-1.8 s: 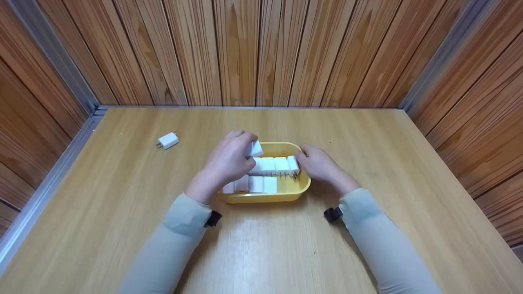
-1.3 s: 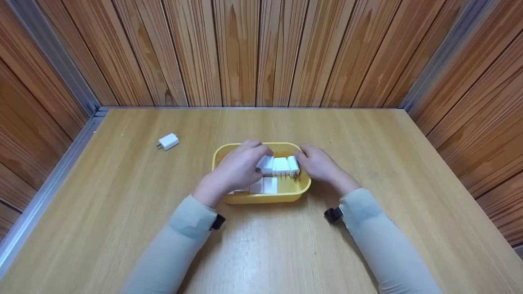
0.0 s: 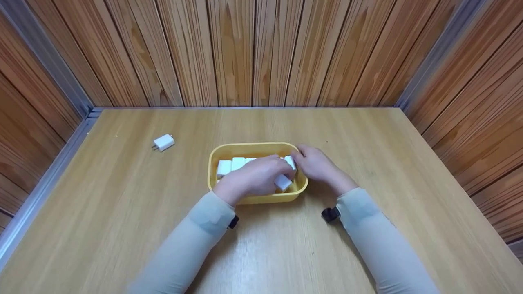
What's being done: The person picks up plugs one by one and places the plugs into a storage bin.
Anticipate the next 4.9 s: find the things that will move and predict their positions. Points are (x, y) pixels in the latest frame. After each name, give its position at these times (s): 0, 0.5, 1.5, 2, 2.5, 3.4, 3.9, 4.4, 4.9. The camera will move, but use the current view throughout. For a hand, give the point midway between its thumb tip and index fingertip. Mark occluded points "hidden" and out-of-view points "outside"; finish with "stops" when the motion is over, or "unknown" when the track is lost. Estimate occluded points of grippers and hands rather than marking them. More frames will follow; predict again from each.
left hand: (289, 183) (292, 185) (291, 183) (289, 184) (291, 183) (227, 125) (193, 118) (176, 126) (174, 134)

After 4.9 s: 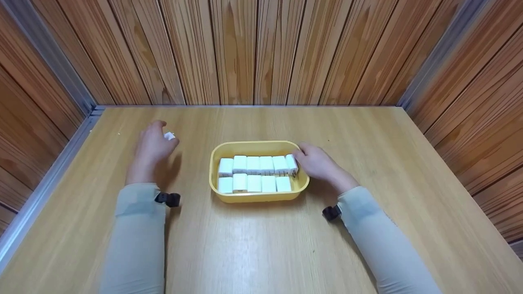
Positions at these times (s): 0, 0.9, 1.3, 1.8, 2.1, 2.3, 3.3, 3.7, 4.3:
white USB wall plug: (168, 137) (171, 139) (172, 141) (175, 145) (175, 146) (176, 146) (190, 124) (208, 122) (226, 124)
left hand: (176, 132) (179, 144) (180, 144) (181, 147) (181, 148) (181, 148) (196, 122) (213, 120) (232, 123)

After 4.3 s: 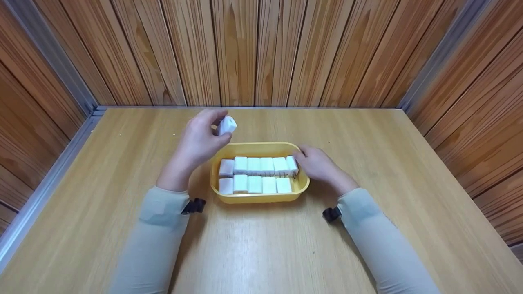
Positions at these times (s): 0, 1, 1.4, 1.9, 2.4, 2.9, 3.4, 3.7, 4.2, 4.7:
white USB wall plug: (227, 126) (250, 139) (263, 150) (277, 163) (285, 172) (291, 175) (294, 178) stops
left hand: (233, 124) (256, 140) (269, 152) (281, 165) (290, 174) (295, 178) (300, 181) stops

